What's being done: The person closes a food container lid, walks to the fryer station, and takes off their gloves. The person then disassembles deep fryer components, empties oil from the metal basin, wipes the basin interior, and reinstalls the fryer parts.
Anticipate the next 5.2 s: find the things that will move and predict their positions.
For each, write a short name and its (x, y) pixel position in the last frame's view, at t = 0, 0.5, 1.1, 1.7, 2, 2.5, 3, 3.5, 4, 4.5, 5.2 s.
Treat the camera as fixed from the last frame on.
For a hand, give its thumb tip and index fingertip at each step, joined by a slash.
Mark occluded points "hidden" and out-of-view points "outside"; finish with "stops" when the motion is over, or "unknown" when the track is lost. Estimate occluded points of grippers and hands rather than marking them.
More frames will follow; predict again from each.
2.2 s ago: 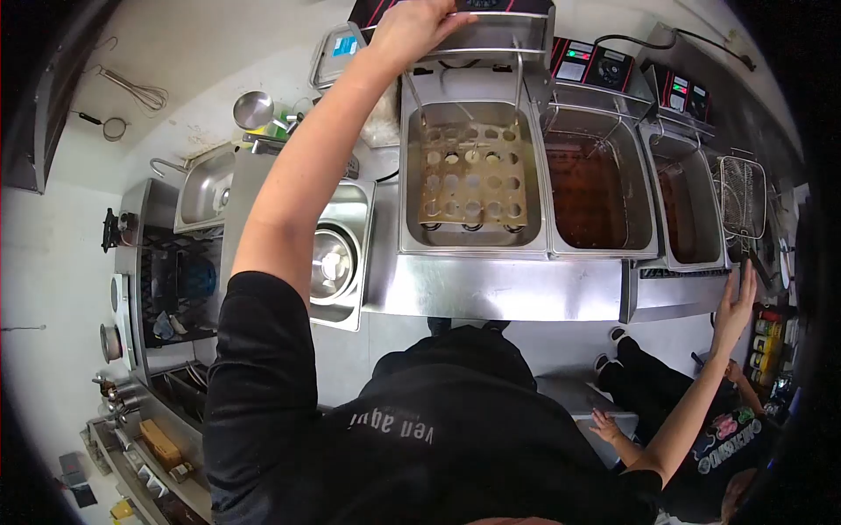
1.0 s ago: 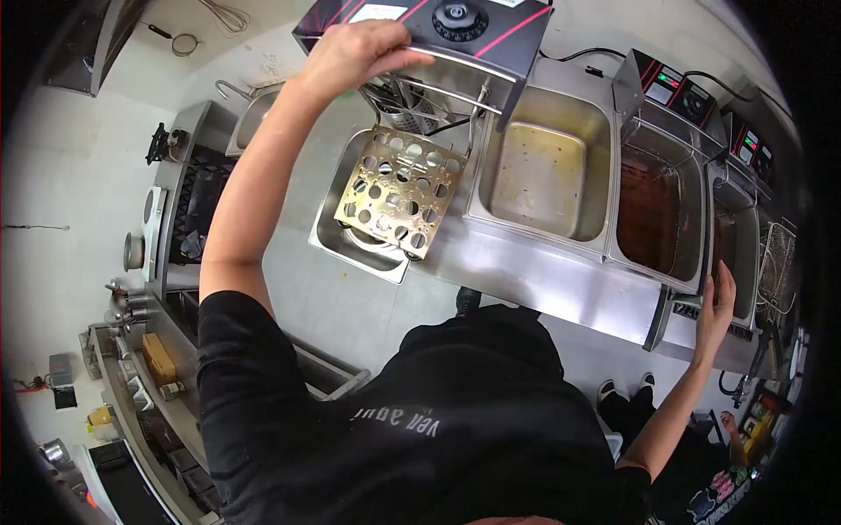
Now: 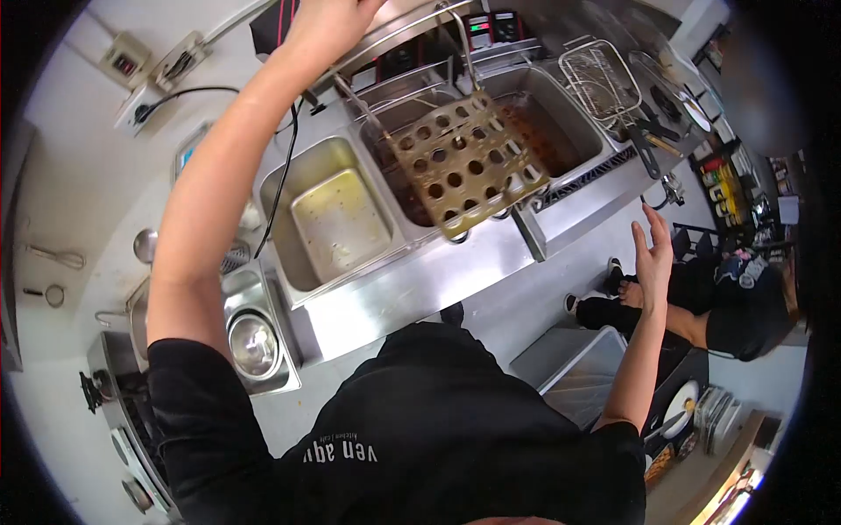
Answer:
fryer control head with heating element and perforated plate: (420, 79) (548, 53) (523, 70) (492, 84) (486, 99) (487, 90) (459, 106) stops
left hand: outside outside/(523, 3) (516, 30)/(512, 40) (484, 51)/(475, 61) (485, 60)/(478, 67) (483, 54)/(482, 43) (290, 231)/(284, 214) (255, 211)/(253, 205) (242, 189)/(236, 186) (236, 179)/(228, 175) (236, 171)/(228, 174)
right hand: (637, 225)/(644, 205) (647, 236)/(651, 221) (636, 241)/(639, 228) (610, 216)/(610, 203) (603, 210)/(603, 195) (607, 198)/(610, 178) (586, 205)/(586, 185) (331, 298)/(331, 279) (336, 287)/(344, 276) (327, 267)/(322, 262) (337, 261)/(333, 260)

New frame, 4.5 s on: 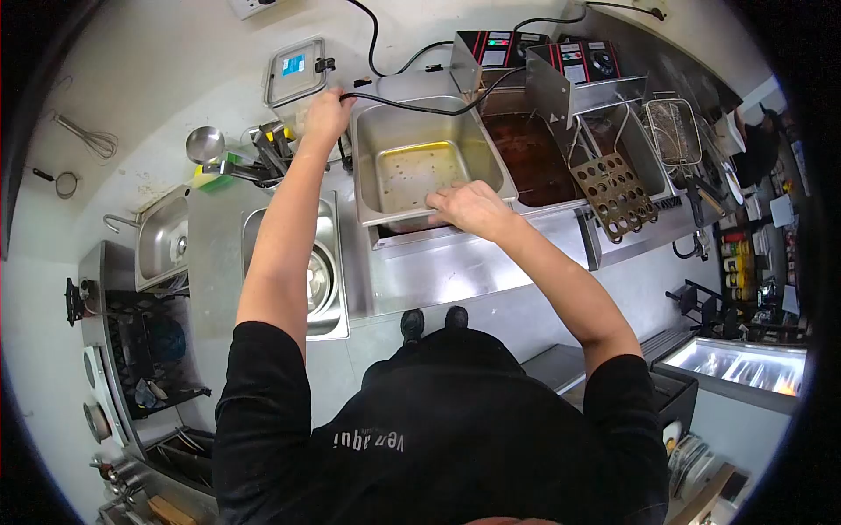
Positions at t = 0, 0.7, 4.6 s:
fryer control head with heating element and perforated plate: (601, 112) (601, 112) (604, 53)
stainless steel fryer basin: (427, 160) (427, 158) (501, 208)
left hand: (355, 97)/(342, 92) (354, 91)/(340, 92) outside
right hand: (445, 212)/(442, 206) (459, 208)/(452, 207) (569, 309)/(567, 305)

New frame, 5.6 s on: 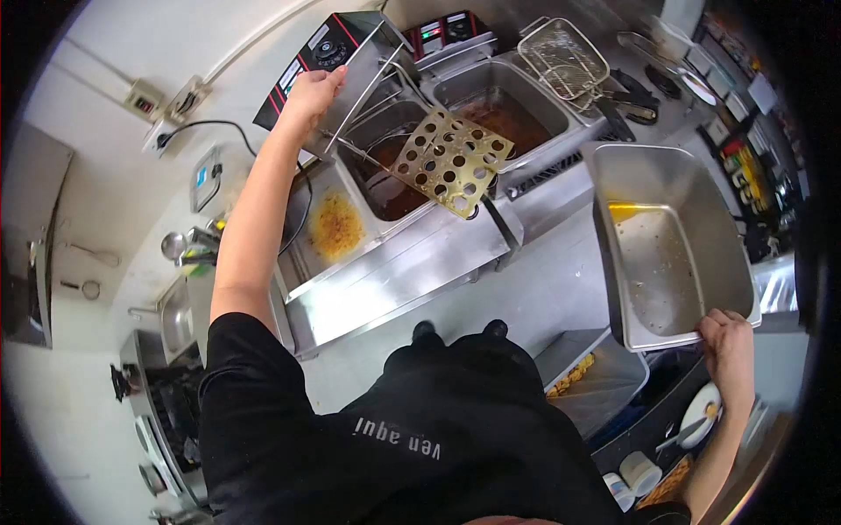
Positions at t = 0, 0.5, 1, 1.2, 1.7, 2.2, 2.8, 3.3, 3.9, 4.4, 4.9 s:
fryer control head with heating element and perforated plate: (374, 98) (336, 135) (353, 184) (354, 187) (358, 194) (346, 199) (373, 167) stops
stainless steel fryer basin: (668, 247) (650, 200) (652, 192) (653, 187) (649, 179) (657, 160) (655, 90) (601, 26) outside outside (601, 0)
left hand: (344, 68)/(342, 89) (319, 117)/(326, 123) (333, 156)/(336, 155) (333, 166)/(334, 164) (331, 172)/(335, 173) (328, 178)/(332, 177) (342, 102)/(317, 76) outside outside (535, 6)/(528, 3) (542, 26)/(536, 26)
right hand: (706, 341)/(707, 338) (705, 293)/(709, 287) (711, 285)/(715, 281) (713, 276)/(716, 274) (709, 263)/(712, 263) (717, 248)/(722, 248) (724, 167)/(726, 167) (699, 69)/(702, 65) outside outside (660, 6)/outside

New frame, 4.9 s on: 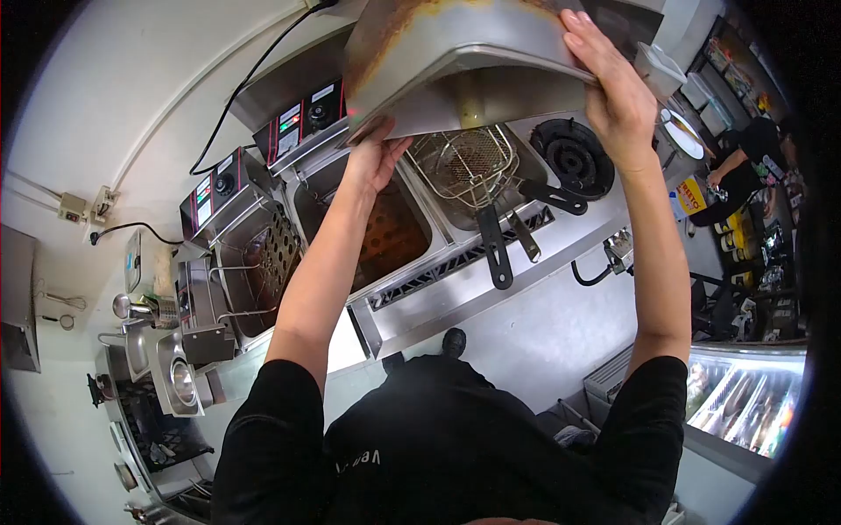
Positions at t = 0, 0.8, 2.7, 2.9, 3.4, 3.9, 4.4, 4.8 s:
stainless steel fryer basin: (470, 66) (465, 67) (252, 339) (249, 443) (235, 431) (211, 404) (206, 405) (184, 380)
small greasy wiping wad: hidden hidden hidden hidden (224, 460) (220, 354) (188, 343) (215, 304)
left hand: (390, 117)/(392, 111) (344, 130)/(335, 99) (230, 361)/(228, 341) (242, 449)/(207, 418) (237, 436)/(213, 418) (226, 421)/(199, 397) (224, 429)/(192, 399) (201, 399)/(168, 373)
right hand: (591, 65)/(569, 26) (563, 77)/(561, 36) outside outside (231, 460)/(221, 461) (234, 369)/(223, 357) (222, 368)/(206, 354) (246, 327)/(237, 316)

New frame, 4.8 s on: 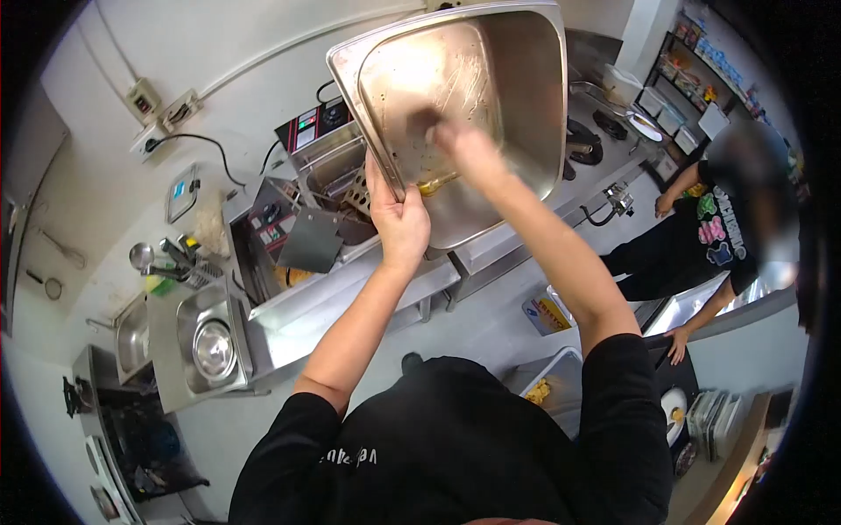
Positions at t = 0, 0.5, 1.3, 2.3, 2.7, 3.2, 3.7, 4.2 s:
stainless steel fryer basin: (453, 118) (467, 63) (556, 75) (529, 40) (513, 36) (541, 29) (573, 31) (578, 31)
small greasy wiping wad: (424, 123) (446, 21) hidden (487, 24) (536, 47) (555, 50) (560, 48) (551, 35)
left hand: (412, 185)/(389, 143) (431, 113)/(409, 79) (523, 89)/(516, 73) (512, 78)/(490, 51) (492, 74)/(473, 49) (510, 50)/(504, 28) (538, 40)/(549, 19) (541, 37)/(548, 19)
right hand: (455, 140)/(446, 133) (461, 25)/(455, 21) (546, 47)/(536, 40) (497, 44)/(487, 35) (543, 52)/(538, 45) (563, 56)/(559, 48) (567, 55)/(562, 44) (554, 43)/(550, 32)

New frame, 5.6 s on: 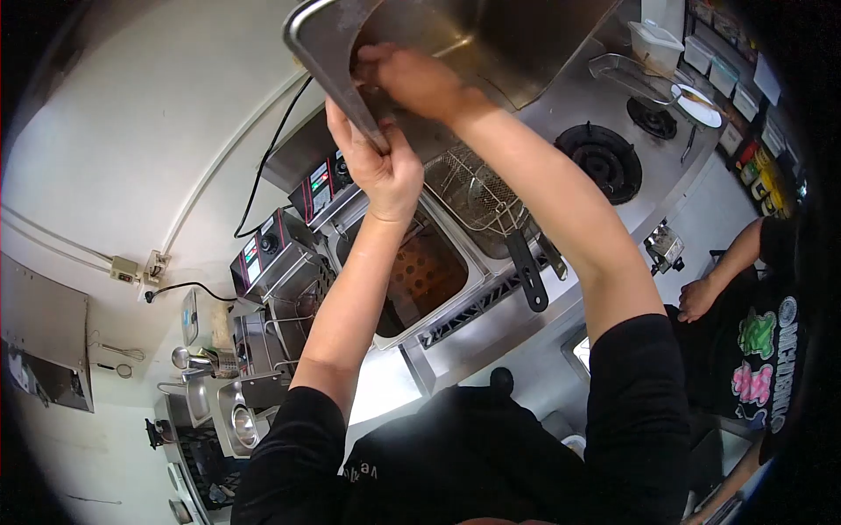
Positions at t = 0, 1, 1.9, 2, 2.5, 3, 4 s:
stainless steel fryer basin: (447, 46) (498, 64) (469, 75) (471, 72) (466, 80) (453, 80) (349, 94)
small greasy wiping wad: (364, 72) hidden (464, 125) (464, 105) (452, 84) (406, 106) (480, 106)
left hand: (390, 127)/(362, 90) (406, 130)/(412, 98) (382, 161)/(378, 118) (378, 158)/(372, 114) (371, 167)/(352, 124) (375, 163)/(348, 130) (332, 156)/(292, 146)
right hand: (384, 80)/(364, 74) (438, 119)/(430, 117) (477, 133)/(459, 130) (476, 119)/(455, 109) (467, 92)/(459, 87) (412, 106)/(403, 103) (492, 112)/(482, 103)

